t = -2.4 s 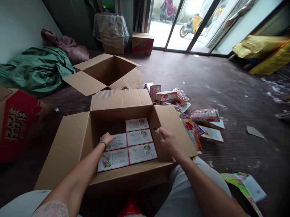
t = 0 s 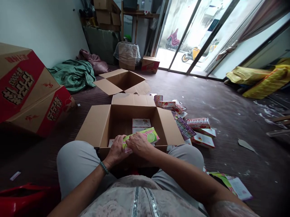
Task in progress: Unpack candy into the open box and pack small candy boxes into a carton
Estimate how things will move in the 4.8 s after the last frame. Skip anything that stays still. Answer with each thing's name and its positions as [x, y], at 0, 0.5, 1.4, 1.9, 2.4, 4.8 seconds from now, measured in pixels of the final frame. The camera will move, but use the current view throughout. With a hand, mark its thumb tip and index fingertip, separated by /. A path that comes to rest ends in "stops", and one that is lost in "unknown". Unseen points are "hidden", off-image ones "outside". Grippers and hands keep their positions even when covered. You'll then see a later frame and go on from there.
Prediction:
green and pink candy box: [141, 139] [138, 141] [187, 114] stops
green and pink candy box: [141, 123] [141, 123] [141, 123] [142, 123] [145, 120] [182, 109]
small utility knife: [163, 124] [169, 127] [153, 124] [153, 128] [154, 123] [157, 121]
left hand: [131, 150]/[127, 138] [126, 148]/[126, 135] [143, 114]/[141, 117] [137, 118]/[137, 121] [144, 116]/[141, 117] unknown
right hand: [131, 144]/[131, 145] [172, 128]/[169, 129] [157, 127]/[155, 126] [156, 132]/[155, 130] [157, 125]/[155, 126] [160, 122]/[161, 124]

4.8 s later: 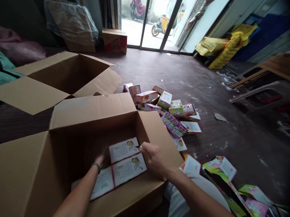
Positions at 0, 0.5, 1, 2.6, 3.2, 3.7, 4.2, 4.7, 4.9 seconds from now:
green and pink candy box: [124, 149] [125, 148] [113, 181] outside [111, 151] [120, 141] stops
small utility knife: [138, 148] [134, 148] [154, 149] hidden [137, 158] [145, 140] [137, 145] [138, 139] [137, 142]
right hand: [143, 149]/[146, 154] [138, 150]/[139, 154] [153, 149]/[151, 156] outside [138, 162]/[136, 158] [142, 142]/[143, 145] [135, 147]/[136, 148] [138, 141]/[137, 141] [140, 143]/[139, 147]

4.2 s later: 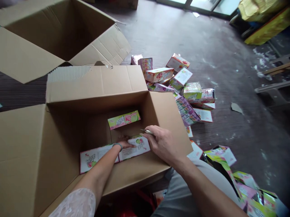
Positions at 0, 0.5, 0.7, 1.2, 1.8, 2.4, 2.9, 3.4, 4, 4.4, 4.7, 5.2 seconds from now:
green and pink candy box: [134, 147] [134, 146] [134, 148] [122, 202] [117, 214] [110, 160] [122, 112] stops
green and pink candy box: [98, 158] [98, 158] [98, 158] [98, 158] [98, 158] [98, 158] [98, 158] [101, 158] [100, 160] [92, 155] outside outside
small utility knife: [147, 131] [149, 126] [149, 131] outside [159, 190] [179, 153] [148, 143] [142, 141] [140, 141] [144, 146] outside hidden
left hand: [136, 147]/[129, 138] [125, 155]/[124, 140] [123, 158]/[121, 144] outside/[88, 207] outside [87, 189]/[80, 167] [116, 128]/[117, 115] [103, 157]/[98, 150] [100, 164]/[102, 147] [94, 162]/[90, 148] outside/[75, 195] outside
right hand: [145, 134]/[145, 135] [149, 127]/[147, 127] [151, 130]/[149, 133] [131, 202]/[130, 201] outside [183, 152]/[178, 152] [151, 139]/[151, 143] [143, 140]/[144, 144] [141, 140]/[144, 144] [147, 139]/[147, 145] outside/[125, 214] outside

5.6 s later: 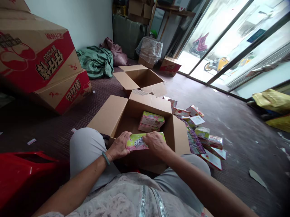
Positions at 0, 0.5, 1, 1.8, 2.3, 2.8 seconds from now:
small utility knife: [163, 130] [159, 131] [124, 139] outside outside outside
left hand: [130, 148]/[133, 136] [133, 151]/[137, 135] [135, 138]/[133, 141] [6, 178]/outside [136, 138]/[136, 136] [133, 139]/[130, 140]
right hand: [148, 140]/[147, 141] [160, 131]/[162, 136] [130, 133]/[133, 134] [135, 145]/[135, 144] [134, 149]/[136, 145] [136, 146]/[139, 145]

